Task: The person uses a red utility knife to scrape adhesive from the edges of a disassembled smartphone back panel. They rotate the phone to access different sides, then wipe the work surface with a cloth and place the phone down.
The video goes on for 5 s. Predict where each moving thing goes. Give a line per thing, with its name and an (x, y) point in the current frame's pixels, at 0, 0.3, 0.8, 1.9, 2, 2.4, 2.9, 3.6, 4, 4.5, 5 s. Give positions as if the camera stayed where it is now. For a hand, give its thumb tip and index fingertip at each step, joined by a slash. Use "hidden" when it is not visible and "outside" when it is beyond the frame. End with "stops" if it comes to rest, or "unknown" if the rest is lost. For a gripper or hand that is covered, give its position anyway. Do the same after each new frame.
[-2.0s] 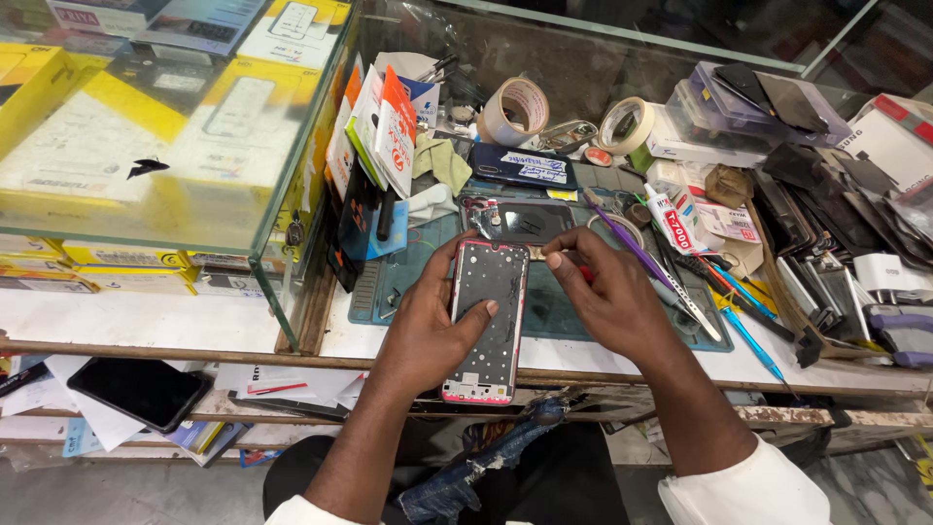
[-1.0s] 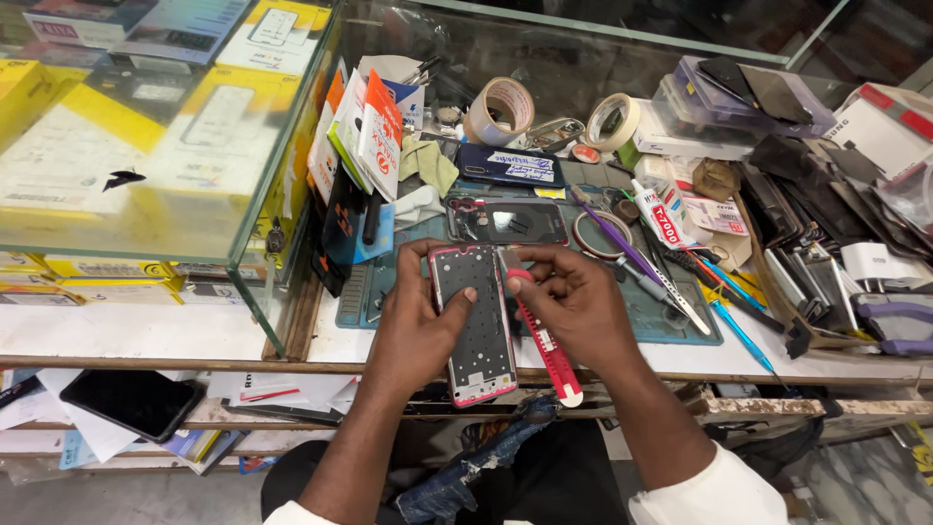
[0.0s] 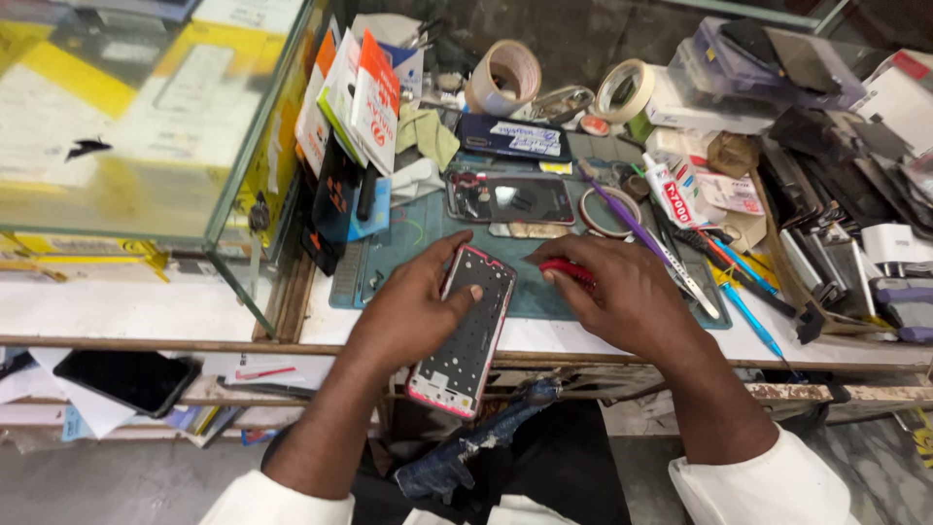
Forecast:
red-edged smartphone frame: (464, 331) (450, 336) (434, 321) (452, 332) (452, 332) (451, 334) (451, 348) stops
red utility knife: (573, 273) (556, 284) (549, 292) (542, 294) (542, 293) (538, 295) (531, 298) hidden hidden (539, 300) (524, 296)
left hand: (477, 294)/(465, 229) (474, 298)/(470, 229) (467, 290)/(465, 262) (473, 278)/(465, 262) (470, 281)/(462, 260) (471, 281)/(463, 261) (477, 287)/(472, 267) (471, 285)/(469, 265) (470, 292)/(469, 267) (472, 283)/(470, 264) (470, 281)/(469, 260)
right hand: (551, 277)/(542, 258) (539, 291)/(527, 270) (528, 297)/(521, 278) (528, 295)/(520, 274) (528, 296)/(518, 275) (524, 295)/(518, 275) (528, 297)/(515, 278) (525, 299)/(515, 276) (534, 305)/(514, 279) (531, 302)/(518, 281) (523, 301)/(514, 279)

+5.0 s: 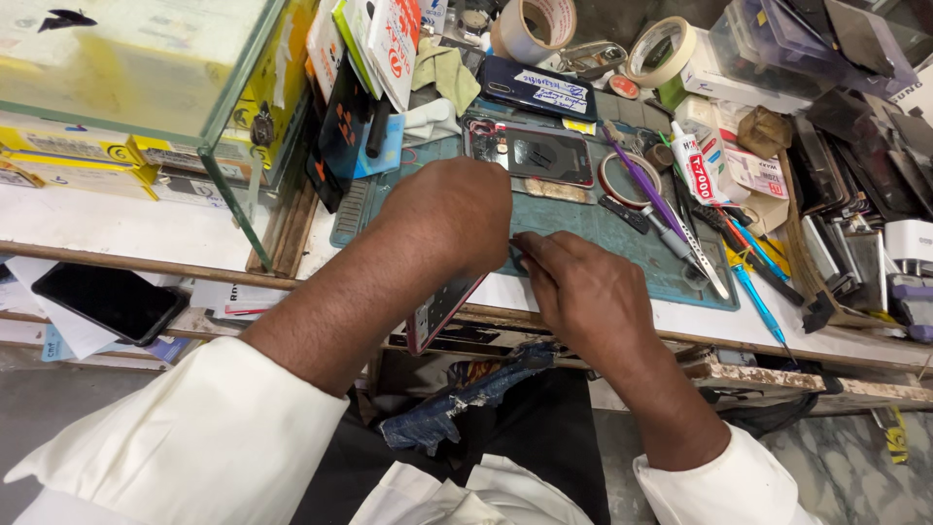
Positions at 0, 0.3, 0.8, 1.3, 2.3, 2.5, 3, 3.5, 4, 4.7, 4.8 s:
red-edged smartphone frame: (445, 303) (447, 288) (444, 288) (445, 284) (440, 292) (438, 299) (431, 323) (503, 225) (501, 230) (511, 175) (517, 161)
red utility knife: (529, 260) (534, 259) (545, 261) (559, 263) (526, 265) (520, 265) (550, 269) (549, 269) (541, 291) (580, 235) (592, 223)
left hand: (476, 239)/(475, 217) (481, 234)/(477, 217) (476, 238)/(475, 220) (470, 234)/(467, 217) (467, 239)/(468, 213) (468, 245)/(470, 227) (468, 252)/(473, 235) (476, 250)/(480, 227) (474, 274)/(480, 203) (503, 201)/(493, 106) (508, 189)/(496, 80)
right hand: (528, 264)/(520, 241) (529, 261)/(521, 240) (534, 264)/(528, 249) (535, 261)/(532, 242) (528, 269)/(518, 254) (529, 276)/(518, 255) (527, 276)/(528, 241) (526, 272)/(531, 250) (518, 297)/(508, 283) (558, 231)/(564, 200) (571, 219)/(576, 188)

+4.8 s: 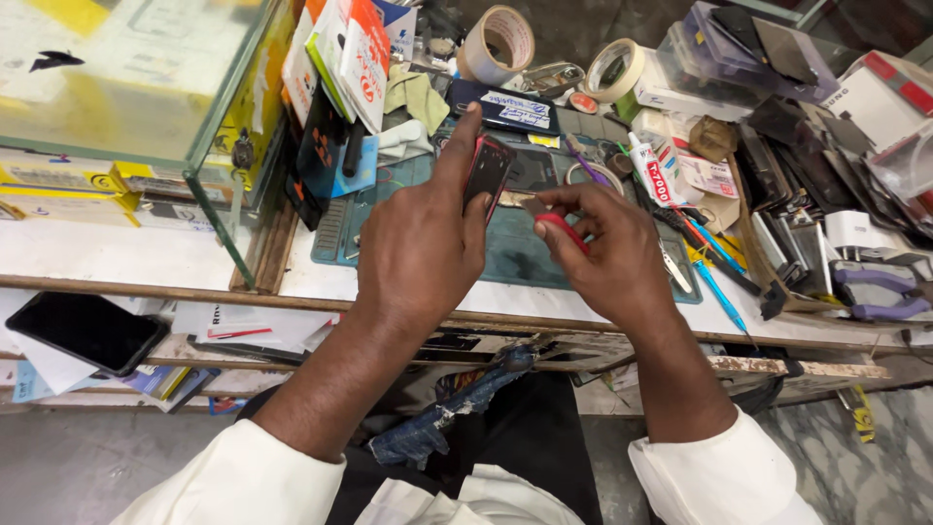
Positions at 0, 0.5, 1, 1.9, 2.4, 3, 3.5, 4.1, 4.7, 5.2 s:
red-edged smartphone frame: (487, 175) (488, 163) (491, 165) (474, 169) (437, 200) (437, 199) (433, 201) (433, 204) (444, 199) (448, 200)
red utility knife: (563, 230) (569, 179) (562, 183) (523, 250) (502, 241) (505, 273) (536, 247) (533, 220) (515, 151) (507, 147)
left hand: (480, 201)/(462, 101) (487, 183)/(471, 107) (489, 187)/(477, 114) (474, 183)/(455, 110) (433, 172)/(404, 114) (431, 174)/(400, 115) (427, 177)/(391, 119) (431, 201)/(380, 118) (448, 216)/(386, 110) (452, 215)/(397, 109)
right hand: (543, 227)/(546, 198) (542, 173)/(551, 145) (538, 185)/(538, 158) (500, 251)/(498, 229) (487, 245)/(484, 221) (494, 280)/(490, 262) (508, 246)/(507, 214) (506, 219)/(501, 192) (493, 153)/(482, 126) (495, 148)/(483, 125)

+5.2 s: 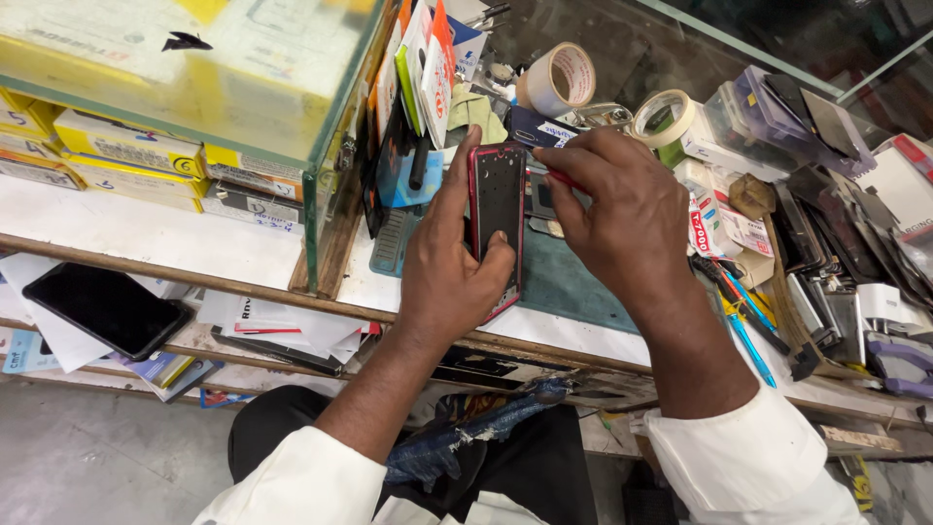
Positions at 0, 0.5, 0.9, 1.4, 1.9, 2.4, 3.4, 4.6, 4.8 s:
red utility knife: (563, 179) (579, 224) (579, 210) (572, 193) (571, 192) (560, 191) (679, 268) (662, 357) (662, 370)
left hand: (496, 238)/(465, 128) (502, 248)/(477, 140) (500, 258)/(477, 132) (501, 251)/(472, 137) (508, 248)/(480, 139) (512, 246)/(481, 137) (508, 257)/(482, 143) (493, 256)/(467, 142) (491, 256)/(477, 143)
right hand: (549, 178)/(542, 154) (557, 221)/(554, 201) (551, 200)/(556, 172) (545, 190)/(541, 159) (543, 188)/(539, 156) (544, 190)/(536, 162) (540, 199)/(526, 172) (535, 318)/(519, 289) (537, 327)/(517, 301)

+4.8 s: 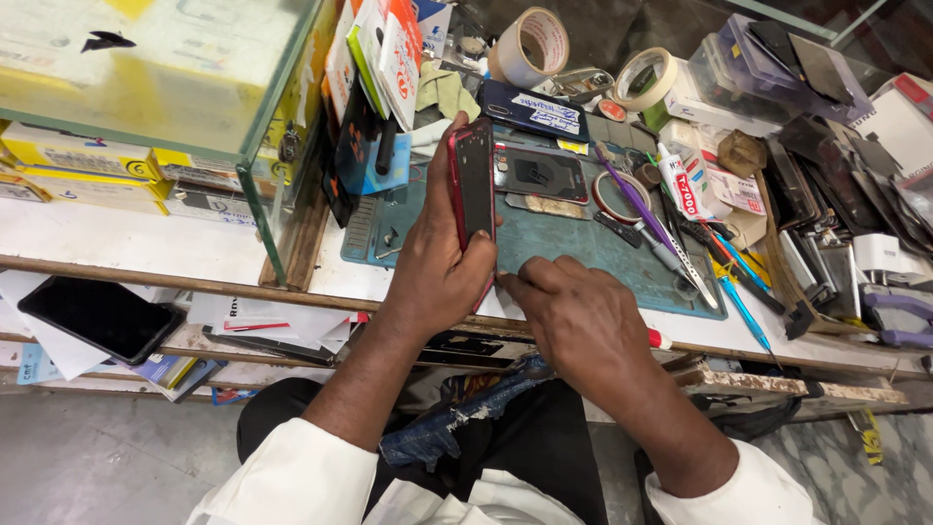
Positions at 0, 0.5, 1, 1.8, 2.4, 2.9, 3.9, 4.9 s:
red-edged smartphone frame: (475, 204) (483, 189) (478, 196) (479, 195) (481, 193) (494, 193) stops
red utility knife: (653, 338) (544, 280) (532, 272) (557, 277) (556, 269) (556, 267) (660, 304) (655, 333)
left hand: (474, 236)/(446, 122) (493, 214)/(444, 102) (485, 217)/(460, 113) (494, 222)/(441, 109) (494, 177)/(428, 102) (517, 199)/(455, 105) (523, 203)/(457, 109) (540, 215)/(466, 120)
right hand: (527, 304)/(505, 280) (524, 287)/(517, 265) (526, 276)/(519, 256) (536, 279)/(529, 259) (533, 269)/(532, 252) (538, 267)/(533, 253) (534, 272)/(526, 254) (521, 304)/(516, 291)

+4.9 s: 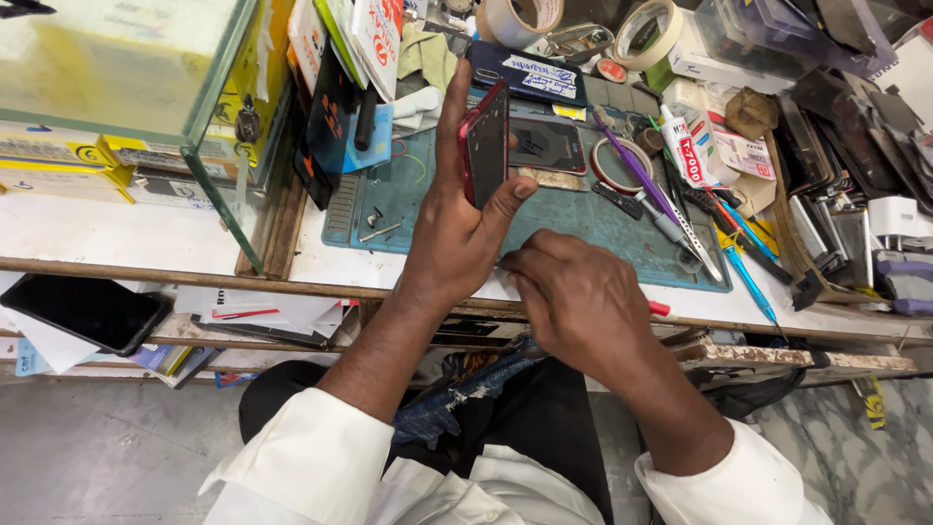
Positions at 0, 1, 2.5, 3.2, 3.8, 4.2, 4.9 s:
red-edged smartphone frame: (488, 163) (466, 184) (460, 214) (477, 220) (481, 220) stops
red utility knife: (656, 308) (595, 293) (575, 179) (694, 201) (688, 197) (693, 206) (694, 243)
left hand: (534, 188)/(453, 87) (443, 178)/(412, 76) (445, 208)/(450, 191) (467, 202)/(479, 166) (471, 203)/(481, 168) (477, 209)/(489, 173) (478, 209)/(488, 173)
right hand: (517, 281)/(512, 268) (533, 245)/(532, 239) (587, 186)/(569, 173) (561, 186)/(556, 168) (557, 187)/(550, 168) (558, 197)/(554, 178) (562, 239)/(556, 228)

